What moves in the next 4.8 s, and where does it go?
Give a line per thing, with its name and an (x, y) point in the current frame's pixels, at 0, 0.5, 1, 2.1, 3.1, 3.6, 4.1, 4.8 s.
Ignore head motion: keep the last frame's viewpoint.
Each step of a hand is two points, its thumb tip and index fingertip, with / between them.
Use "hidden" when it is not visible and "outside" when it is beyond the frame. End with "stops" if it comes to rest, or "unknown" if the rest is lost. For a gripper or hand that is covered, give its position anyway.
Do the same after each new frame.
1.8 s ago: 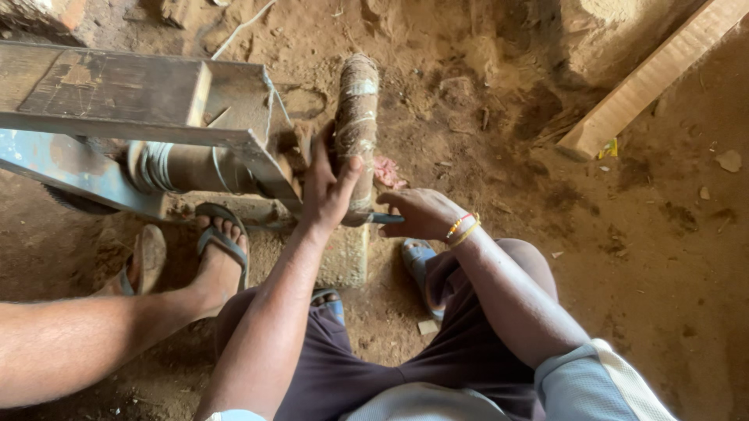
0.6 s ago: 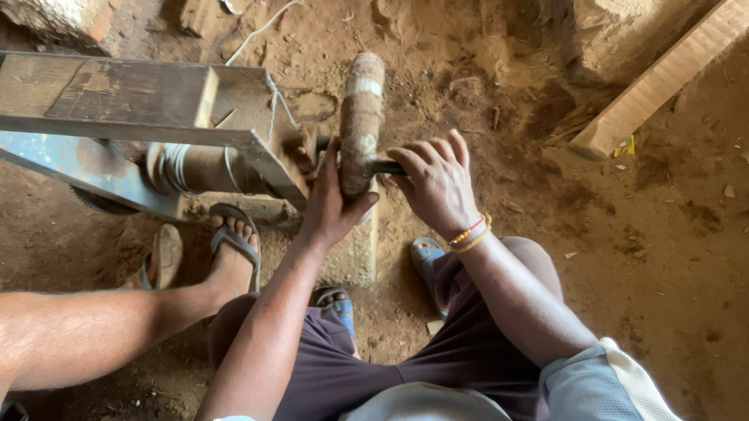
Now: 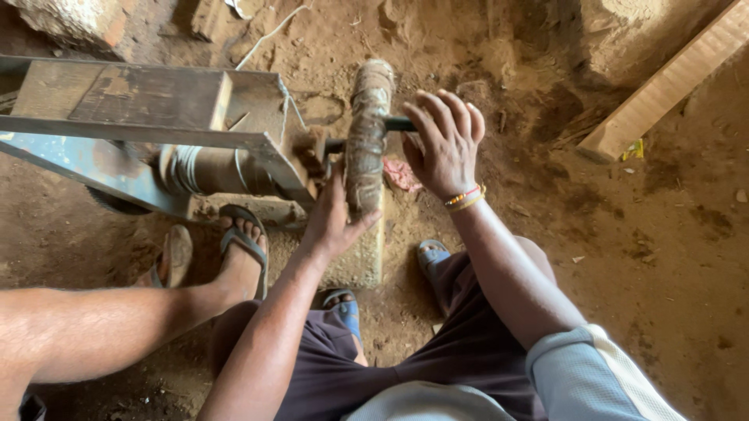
left hand: (384, 212)/(348, 154) (380, 213)/(341, 157) (379, 210)/(337, 153) (374, 194)/(353, 163) (352, 190)/(339, 150) (373, 205)/(364, 184) (353, 180)/(371, 161) (368, 204)/(354, 167)
right hand: (405, 135)/(408, 105) (401, 155)/(414, 107) (365, 237)/(356, 198) (375, 207)/(387, 147) (362, 193)/(376, 128) (373, 191)/(370, 168) (390, 156)/(406, 108) (393, 218)/(386, 175)

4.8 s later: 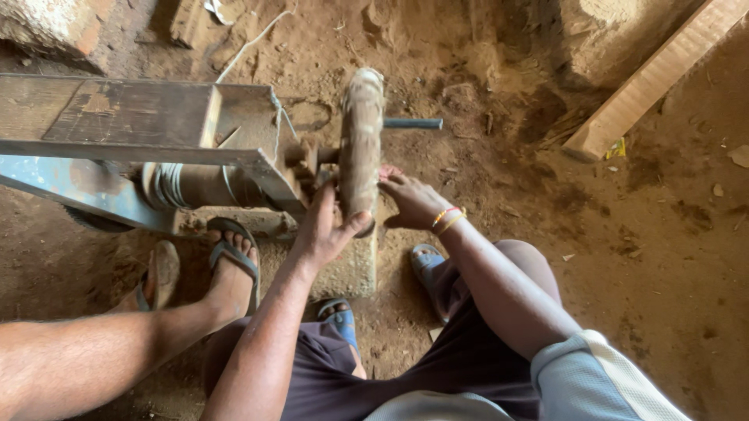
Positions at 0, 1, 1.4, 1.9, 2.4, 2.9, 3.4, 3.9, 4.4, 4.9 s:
left hand: (363, 215)/(348, 176) (370, 226)/(361, 209) (349, 176)/(342, 146) (355, 210)/(351, 162) (369, 229)/(363, 211) (347, 196)/(352, 160) (369, 220)/(359, 189) (374, 226)/(360, 192) (374, 229)/(357, 183) (366, 212)/(361, 200)
right hand: (388, 225)/(380, 182) (378, 203)/(385, 158) (376, 224)/(382, 166) (371, 214)/(384, 161) (378, 205)/(391, 150) (386, 187)/(394, 139) (393, 138)/(403, 83) (379, 221)/(371, 170) (379, 179)/(374, 154) (377, 225)/(382, 172)

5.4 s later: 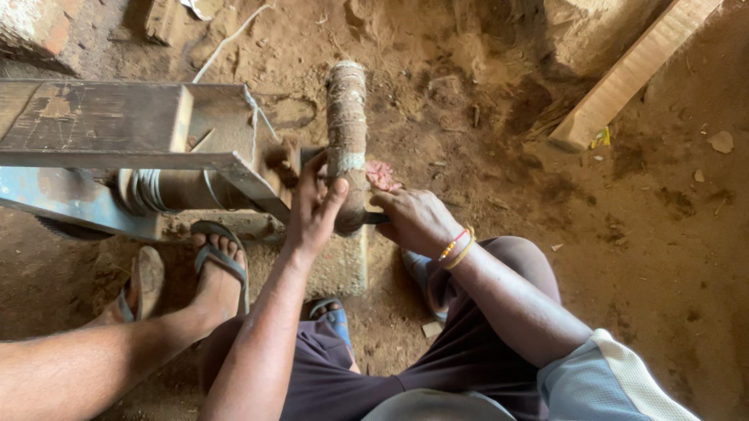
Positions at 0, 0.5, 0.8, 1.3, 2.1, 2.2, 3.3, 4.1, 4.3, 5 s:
left hand: (336, 187)/(335, 151) (345, 211)/(337, 187) (346, 215)/(341, 191) (353, 223)/(343, 200) (354, 224)/(346, 202) (355, 222)/(347, 202) (358, 224)/(342, 201) (337, 187)/(325, 135) (331, 191)/(319, 150) (356, 224)/(347, 204)
right hand: (379, 228)/(373, 199) (385, 216)/(373, 199) (388, 161)/(384, 141) (393, 131)/(400, 83) (372, 220)/(360, 168) (367, 243)/(349, 189) (367, 210)/(379, 148) (355, 224)/(366, 159) (351, 223)/(367, 157) (351, 176)/(370, 114)

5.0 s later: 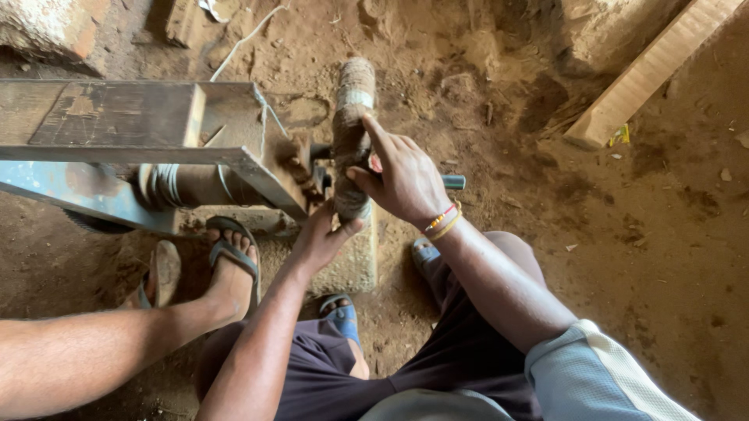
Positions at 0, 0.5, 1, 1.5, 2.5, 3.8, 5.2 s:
left hand: (359, 221)/(351, 202) (336, 184)/(341, 170) (348, 218)/(346, 190) (358, 219)/(345, 190) (363, 223)/(351, 205) (331, 196)/(333, 178) (328, 203)/(309, 144)
right hand: (353, 173)/(370, 112) (389, 159)/(393, 118) (392, 131)/(403, 74) (378, 219)/(370, 173) (376, 234)/(375, 188) (364, 177)/(364, 153) (345, 239)/(338, 193)

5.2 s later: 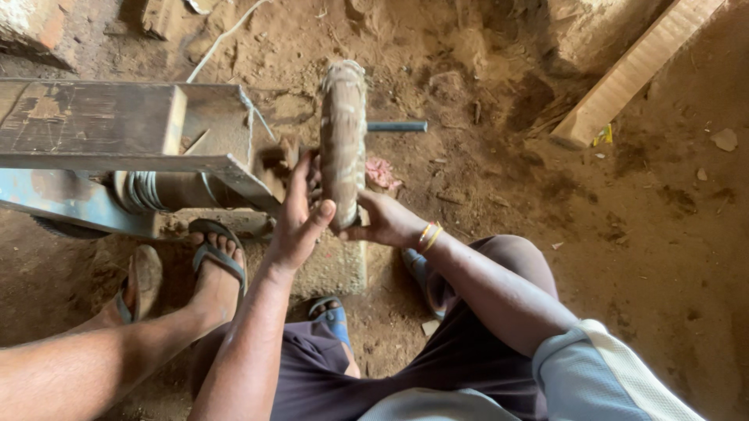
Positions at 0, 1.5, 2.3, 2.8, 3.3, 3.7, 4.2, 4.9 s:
left hand: (328, 207)/(306, 145) (329, 198)/(333, 172) (352, 216)/(344, 183) (351, 220)/(344, 179) (354, 229)/(351, 215) (338, 171)/(337, 152) (336, 214)/(338, 169) (358, 231)/(341, 193)
right hand: (343, 242)/(335, 195) (400, 219)/(382, 200) (376, 217)/(367, 174) (343, 233)/(337, 187) (366, 190)/(365, 156) (369, 246)/(367, 189) (398, 237)/(392, 218) (397, 141)/(397, 105)

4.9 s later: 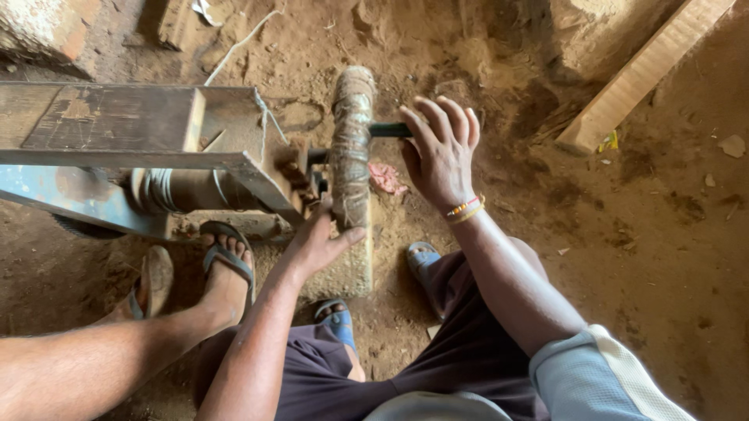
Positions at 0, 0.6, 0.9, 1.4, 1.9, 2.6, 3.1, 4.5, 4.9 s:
left hand: (365, 232)/(348, 195) (360, 235)/(350, 206) (362, 233)/(350, 208) (368, 239)/(348, 192) (366, 248)/(354, 213) (350, 202)/(348, 196) (341, 184)/(342, 148) (346, 221)/(345, 198) (350, 221)/(352, 202)
right hand: (404, 144)/(403, 109) (399, 149)/(412, 95) (384, 218)/(376, 172) (364, 241)/(357, 202) (381, 182)/(370, 152) (374, 231)/(372, 169) (352, 231)/(364, 175) (381, 225)/(361, 188) (360, 216)/(350, 181)

